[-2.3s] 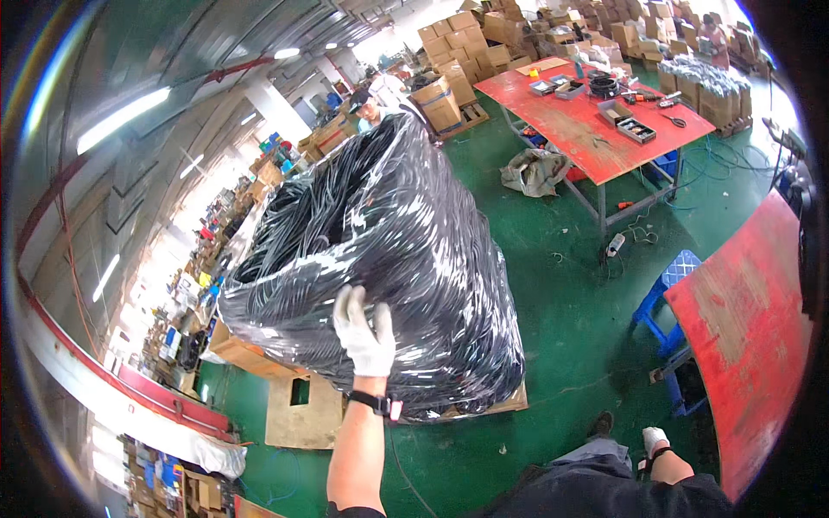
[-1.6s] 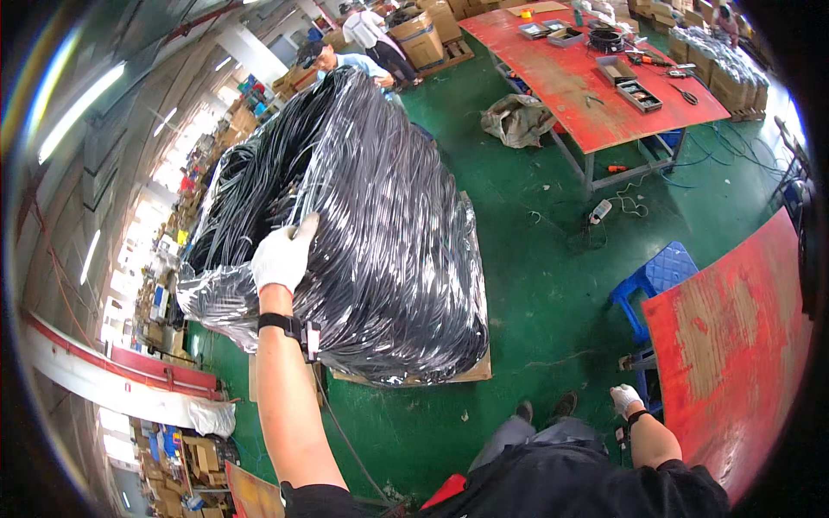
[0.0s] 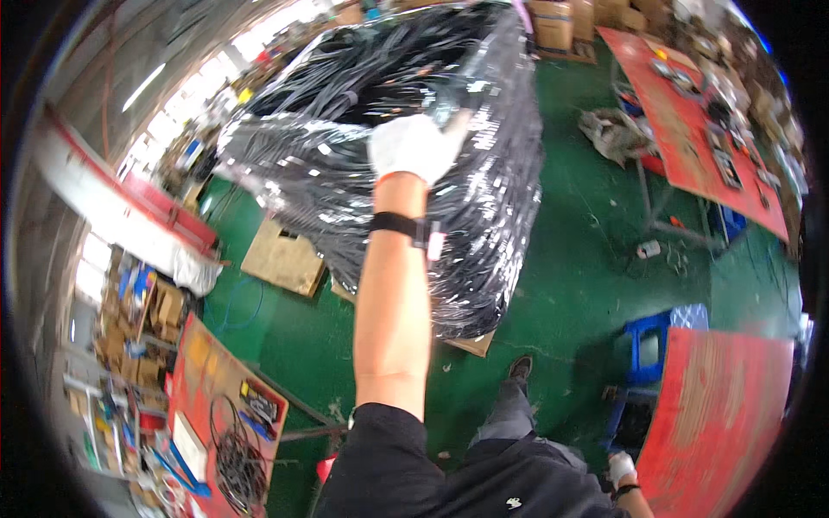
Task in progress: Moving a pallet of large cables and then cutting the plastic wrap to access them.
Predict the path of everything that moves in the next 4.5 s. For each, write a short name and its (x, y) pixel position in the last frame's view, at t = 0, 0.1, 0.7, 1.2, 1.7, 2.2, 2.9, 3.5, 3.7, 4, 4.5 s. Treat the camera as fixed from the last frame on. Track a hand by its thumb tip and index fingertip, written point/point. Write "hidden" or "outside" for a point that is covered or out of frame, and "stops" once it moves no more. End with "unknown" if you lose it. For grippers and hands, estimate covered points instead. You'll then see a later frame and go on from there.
pallet of black cables: (395, 162) (369, 188) (332, 234) (463, 167) (356, 221) stops
clear plastic wrap: (447, 201) (446, 204) (403, 222) (429, 216) stops
left hand: (462, 117)/(418, 143) (452, 122)/(412, 148) (438, 154)/(399, 181) (370, 188)/(340, 204) (351, 218)/(335, 226) (427, 129)/(414, 149) (566, 225)/(553, 230) (618, 168)/(612, 177) (617, 192)/(608, 200) (632, 210)/(622, 219) (665, 275)/(664, 286)
right hand: (607, 466)/(610, 461) (615, 455)/(614, 453) (621, 407)/(616, 410) (603, 414)/(609, 417) (579, 348)/(582, 351) (601, 282)/(601, 287) (676, 325)/(673, 335) (741, 261)/(741, 268) (756, 236)/(758, 240) (756, 207)/(757, 204) (748, 218)/(750, 212)

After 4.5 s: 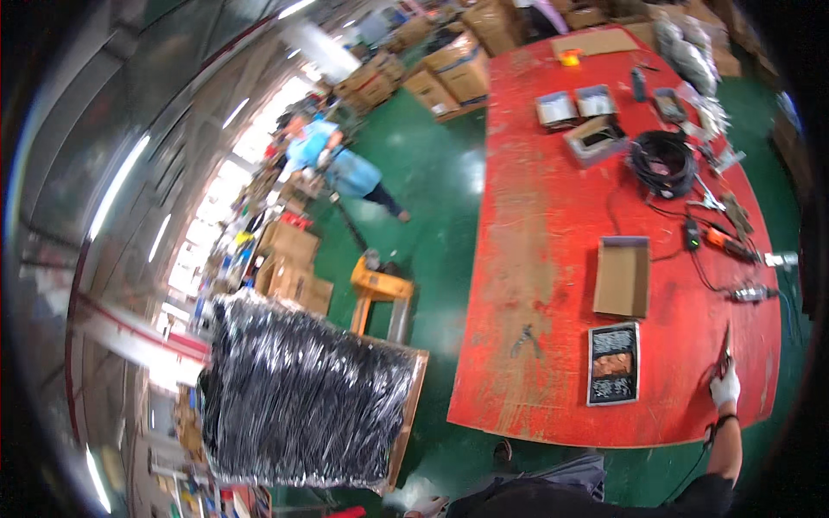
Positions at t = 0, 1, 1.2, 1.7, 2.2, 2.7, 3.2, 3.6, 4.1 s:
clear plastic wrap: (311, 401) (311, 401) (311, 401) (311, 401) (313, 407) (322, 391) (335, 404) (333, 410) (331, 420)
black-handled scissors: (724, 356) (474, 387) (388, 370) (241, 375) (225, 380) (241, 393) (240, 389) (229, 394) (247, 413)
left hand: (439, 500)/(441, 506) (369, 486)/(375, 488) (334, 500)/(338, 504) (232, 436)/(222, 432) (231, 413)/(225, 408) (244, 402)/(242, 405) (257, 418)/(257, 422) (258, 422)/(259, 426) (266, 431)/(266, 434)
right hand: (712, 370)/(722, 352) (517, 383)/(507, 373) (417, 354)/(410, 355) (253, 375)/(237, 368) (236, 383)/(225, 375) (258, 391)/(245, 385) (253, 389)/(242, 381) (235, 395)/(236, 393) (252, 407)/(254, 404)

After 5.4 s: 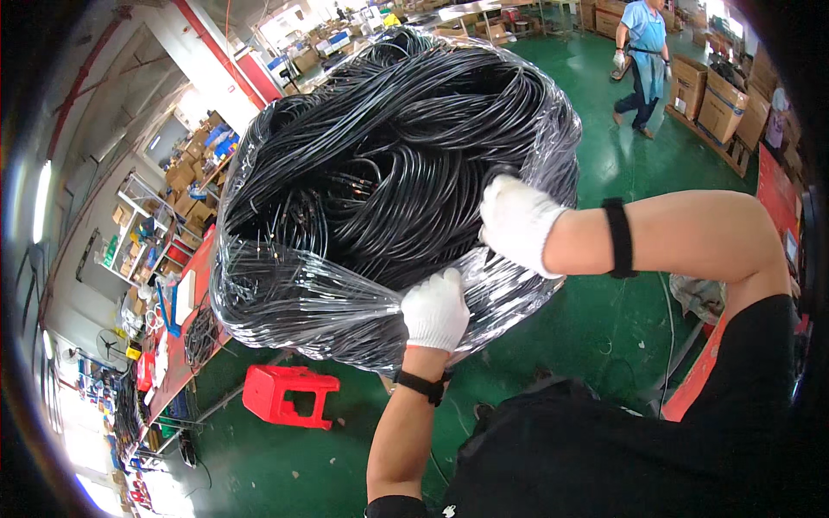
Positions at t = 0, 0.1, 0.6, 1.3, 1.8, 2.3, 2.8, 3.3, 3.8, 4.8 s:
clear plastic wrap: (434, 298) (430, 298) (423, 303) (417, 326) (409, 334) (407, 337) (397, 359) (344, 363) (385, 354) (395, 368)
black-handled scissors: (492, 220) (489, 227) (500, 243) (501, 254) (509, 282) (518, 332) (501, 325) (498, 331) (505, 341) (498, 349)
left hand: (457, 285)/(449, 288) (459, 289)/(451, 292) (461, 290)/(446, 288) (464, 328)/(461, 328) (461, 339)/(448, 324) (457, 350)/(454, 342) (447, 389)/(448, 385) (427, 435)/(421, 436) (437, 370)/(425, 368) (461, 361)/(463, 355)
right hand: (510, 242)/(511, 235) (504, 248)/(505, 241) (519, 250)/(518, 243) (518, 278)/(518, 272) (532, 290)/(529, 281) (506, 334)/(519, 348) (492, 325)/(497, 334) (485, 330)/(493, 343) (492, 342)/(503, 353) (486, 352)/(491, 359)

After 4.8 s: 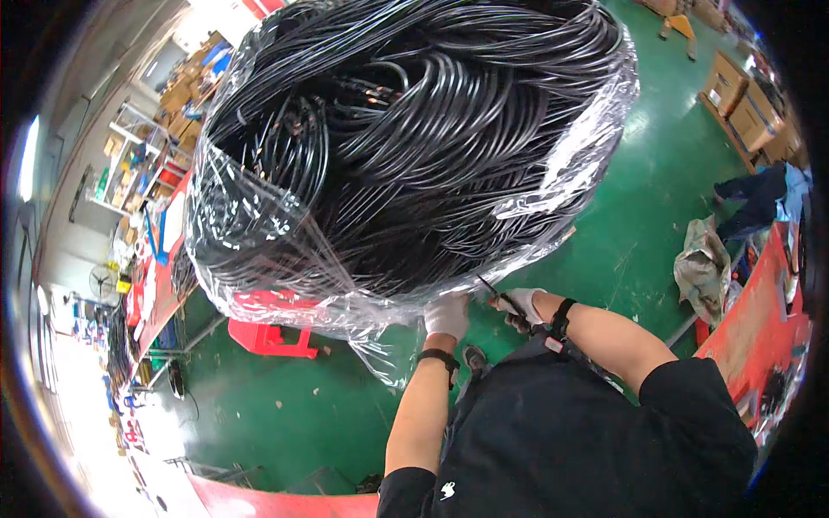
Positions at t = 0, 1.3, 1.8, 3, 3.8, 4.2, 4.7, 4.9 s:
clear plastic wrap: (389, 308) (336, 338) (303, 358) (450, 295) (470, 281) (464, 282) (457, 296) (457, 296)
black-handled scissors: (504, 300) (498, 303) (497, 304) (585, 339) (518, 329) (532, 323) (498, 304) (492, 304)
left hand: (462, 308)/(464, 301) (441, 368)/(444, 364) (424, 389)/(426, 386) (478, 322)/(466, 297) (472, 293)/(457, 269) (460, 293)/(452, 279) (470, 302)/(470, 303) (469, 306)/(469, 306)
right hand: (490, 302)/(494, 310) (484, 299)/(492, 309) (488, 300)/(494, 311) (585, 344)/(590, 339) (511, 334)/(520, 326) (531, 320)/(528, 327) (489, 304)/(497, 313) (483, 304)/(491, 312)

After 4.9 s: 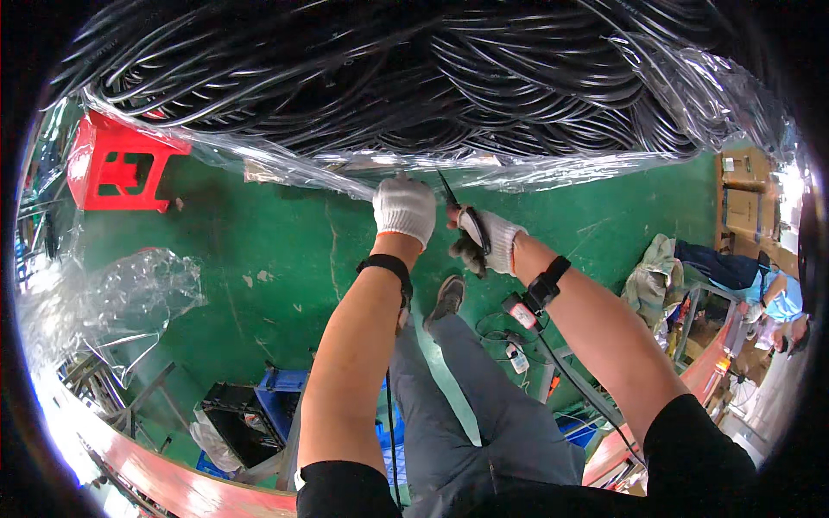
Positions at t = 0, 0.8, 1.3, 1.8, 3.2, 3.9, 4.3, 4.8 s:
clear plastic wrap: (402, 175) (392, 177) (328, 210) (276, 220) (324, 210) (278, 214) (272, 220) (245, 227)
black-handled scissors: (461, 216) (450, 236) (434, 220) (430, 207) (408, 213) (400, 209) (398, 217) (398, 201)
left hand: (417, 200)/(415, 199) (401, 206)/(397, 203) (368, 252)/(365, 250) (353, 276)/(347, 268) (401, 210)/(401, 208) (366, 256)/(365, 248) (348, 269)/(347, 266) (308, 301)/(306, 299)
right hand: (448, 209)/(451, 227) (451, 232)/(443, 252) (423, 214)/(427, 235) (425, 205)/(430, 221) (421, 213)/(424, 236) (403, 201)/(414, 218) (407, 211)/(412, 226) (403, 194)/(411, 210)

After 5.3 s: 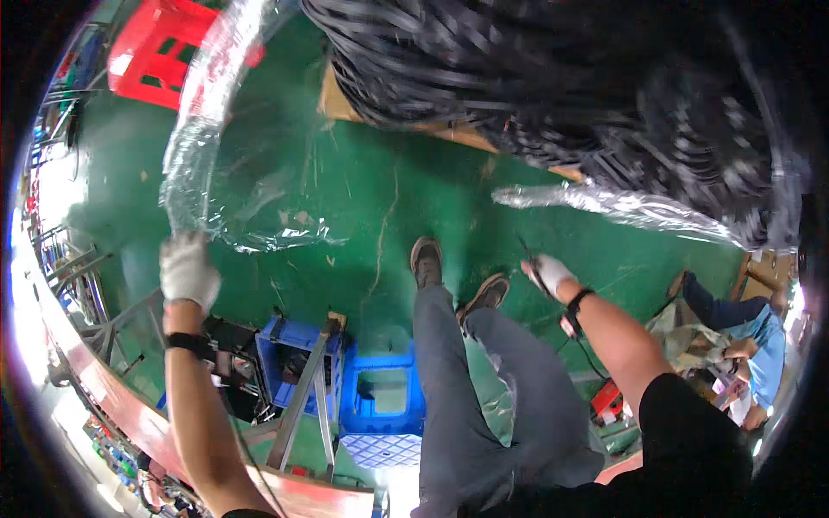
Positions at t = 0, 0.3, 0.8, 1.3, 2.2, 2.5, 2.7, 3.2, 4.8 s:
black-handled scissors: (534, 267) (603, 340) (671, 436) outside (579, 481) (584, 493) (584, 493) hidden hidden
left hand: (216, 258)/(217, 243) (399, 354)/(393, 337) (499, 338)/(485, 315) (569, 268)/(554, 243) (550, 405)/(542, 366) (645, 381)/(653, 333) (685, 362)/(697, 316) unknown
right hand: (524, 263)/(537, 274) (579, 323)/(585, 325) (626, 410)/(623, 401) (543, 492)/(538, 485) (579, 453)/(576, 452) (617, 441)/(624, 434) (647, 431)/(650, 426) (694, 345)/(684, 329) (728, 263)/(722, 265)

